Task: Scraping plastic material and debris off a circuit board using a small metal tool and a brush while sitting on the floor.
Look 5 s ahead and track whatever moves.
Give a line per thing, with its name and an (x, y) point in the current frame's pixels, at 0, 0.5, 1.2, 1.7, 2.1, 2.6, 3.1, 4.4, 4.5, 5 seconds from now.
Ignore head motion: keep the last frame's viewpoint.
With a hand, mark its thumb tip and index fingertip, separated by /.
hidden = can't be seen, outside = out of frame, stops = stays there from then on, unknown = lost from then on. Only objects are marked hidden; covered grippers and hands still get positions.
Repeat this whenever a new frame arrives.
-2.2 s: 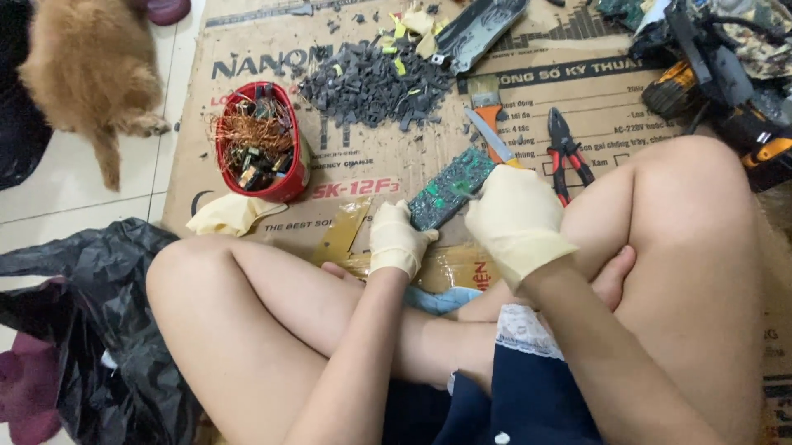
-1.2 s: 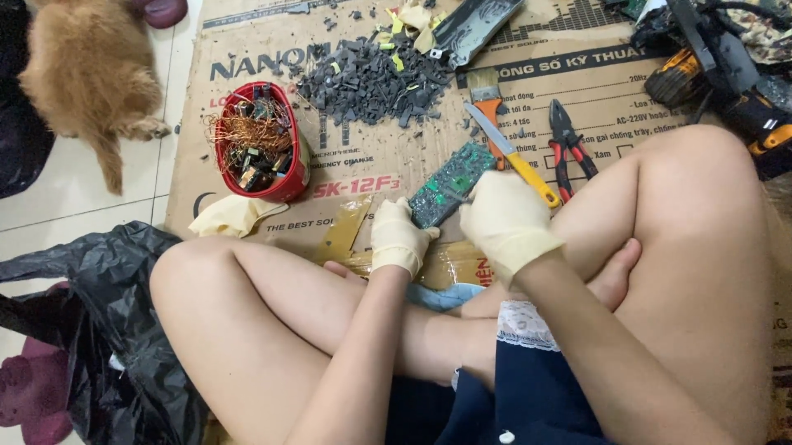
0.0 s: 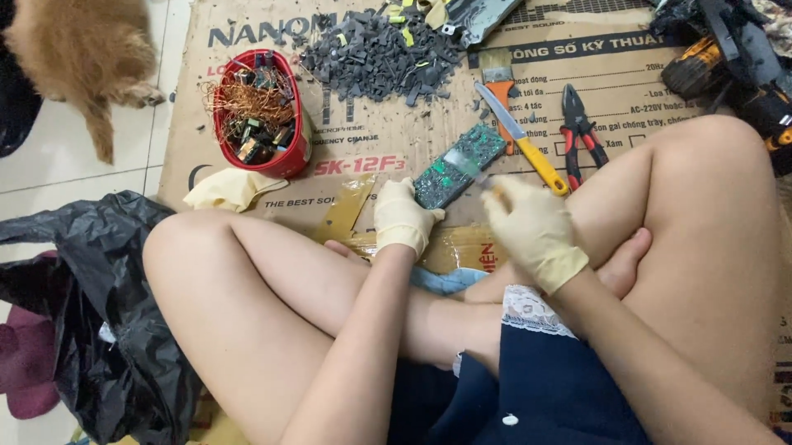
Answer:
flathead screwdriver with amber handle: (486, 184) (471, 206) (489, 214) (480, 217) (481, 216) (483, 217) (480, 219) (466, 212) stops
right hand: (490, 198)/(492, 182) (471, 215)/(478, 215) (485, 223)/(494, 225) (478, 228)/(484, 219) (478, 225)/(495, 234) (481, 228)/(484, 217) (478, 231)/(480, 211) (459, 215)/(480, 228) (450, 213)/(474, 226) (452, 218)/(475, 231)

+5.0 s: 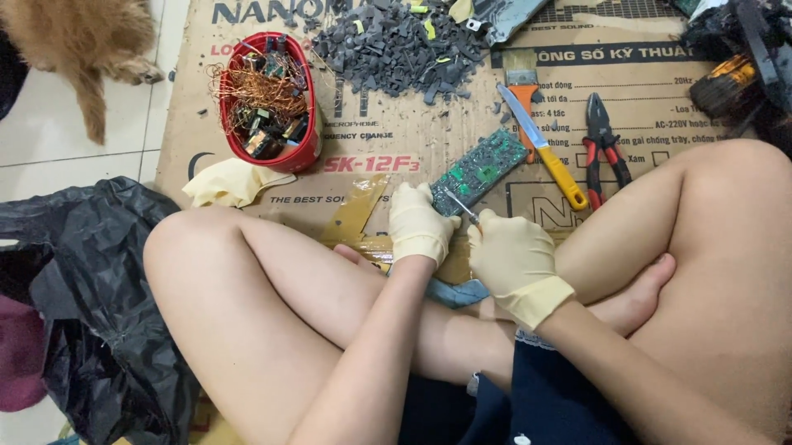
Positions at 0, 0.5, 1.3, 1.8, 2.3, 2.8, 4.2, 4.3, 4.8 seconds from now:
green circuit board: (476, 173) (478, 174) (475, 174) (472, 177) (458, 174) (465, 172) (472, 167) (473, 165) (473, 161)
flathead screwdriver with amber handle: (476, 220) (475, 216) (486, 211) (487, 205) (504, 185) (498, 193) (516, 163) (505, 140) (588, 121)
left hand: (458, 225)/(431, 204) (460, 225)/(432, 205) (458, 225)/(430, 203) (453, 223)/(427, 206) (444, 222)/(415, 203) (439, 184)/(427, 180) (475, 184)/(447, 151) (476, 185)/(448, 152) (470, 165)/(444, 148)
right hand: (468, 224)/(490, 237) (467, 218)/(483, 234) (478, 215)/(494, 225) (483, 210)/(492, 209) (503, 201)/(503, 194) (496, 213)/(497, 202) (519, 178)/(519, 176) (502, 155)/(501, 161) (534, 144)/(547, 134)

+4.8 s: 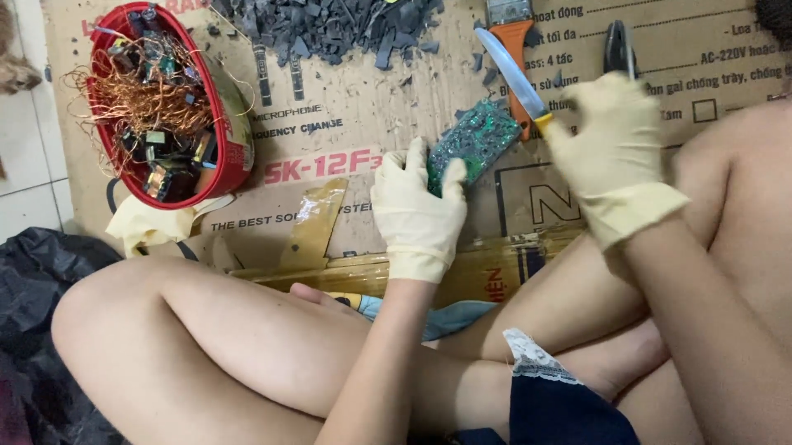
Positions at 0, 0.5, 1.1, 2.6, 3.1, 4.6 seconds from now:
flathead screwdriver with amber handle: (629, 82) (628, 105) (628, 105) (628, 105) (628, 105) (609, 110)
yellow-handled knife: (541, 115) (516, 147) (520, 158) (523, 157) (521, 158) (532, 84)
left hand: (458, 166)/(423, 143) (434, 175)/(426, 165) (427, 171)/(426, 174) (429, 173)/(425, 176) (425, 166)/(424, 174) (466, 158)/(427, 165)
right hand: (548, 113)/(566, 96) (520, 153)/(528, 140) (519, 168)/(523, 163) (523, 169)/(526, 156) (519, 170)/(526, 157) (608, 107)/(628, 111)

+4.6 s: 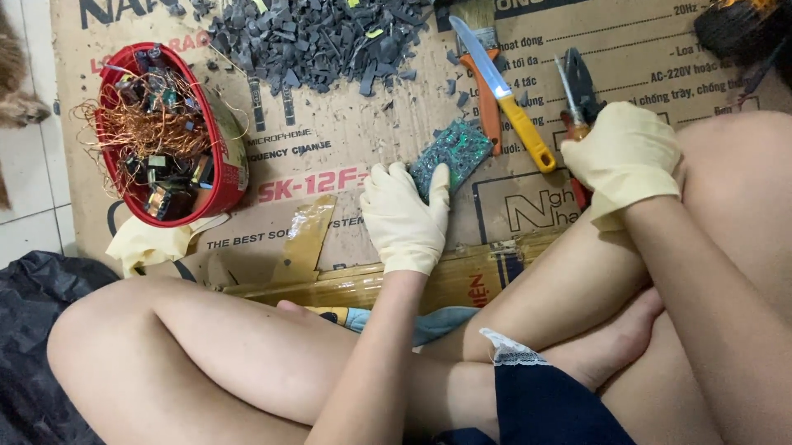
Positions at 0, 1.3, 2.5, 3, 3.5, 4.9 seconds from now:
flathead screwdriver with amber handle: (579, 122) (480, 178) (504, 164) (503, 183) (498, 187) (513, 160)
left hand: (446, 171)/(409, 179) (454, 177)/(412, 180) stops
right hand: (579, 120)/(599, 123) (481, 208)/(469, 172) (506, 171)/(501, 152) (505, 201)/(499, 173) (502, 206)/(498, 173) (514, 176)/(513, 155)

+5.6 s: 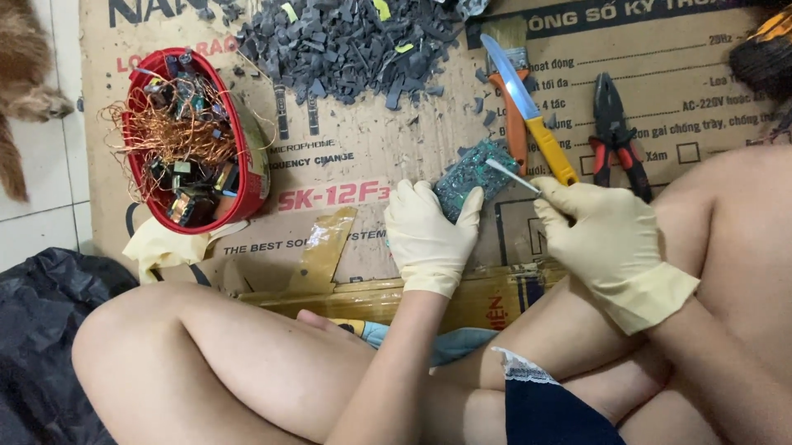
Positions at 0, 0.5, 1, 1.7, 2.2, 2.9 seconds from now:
green circuit board: (465, 188) (463, 190) (461, 192) (464, 193) (451, 216) (455, 207)
flathead screwdriver with amber handle: (540, 193) (544, 168) (526, 183) (525, 195) (546, 224) (523, 218)
left hand: (476, 192)/(432, 199) (474, 195)/(431, 200) (480, 201)/(429, 199) (485, 203)/(431, 200) (429, 285)/(383, 250) (451, 247)/(414, 208)
right hand: (548, 205)/(540, 178) (572, 184)/(543, 154) (537, 206)/(543, 201) (524, 190)/(518, 192) (545, 243)/(547, 238) (534, 234)/(526, 202)

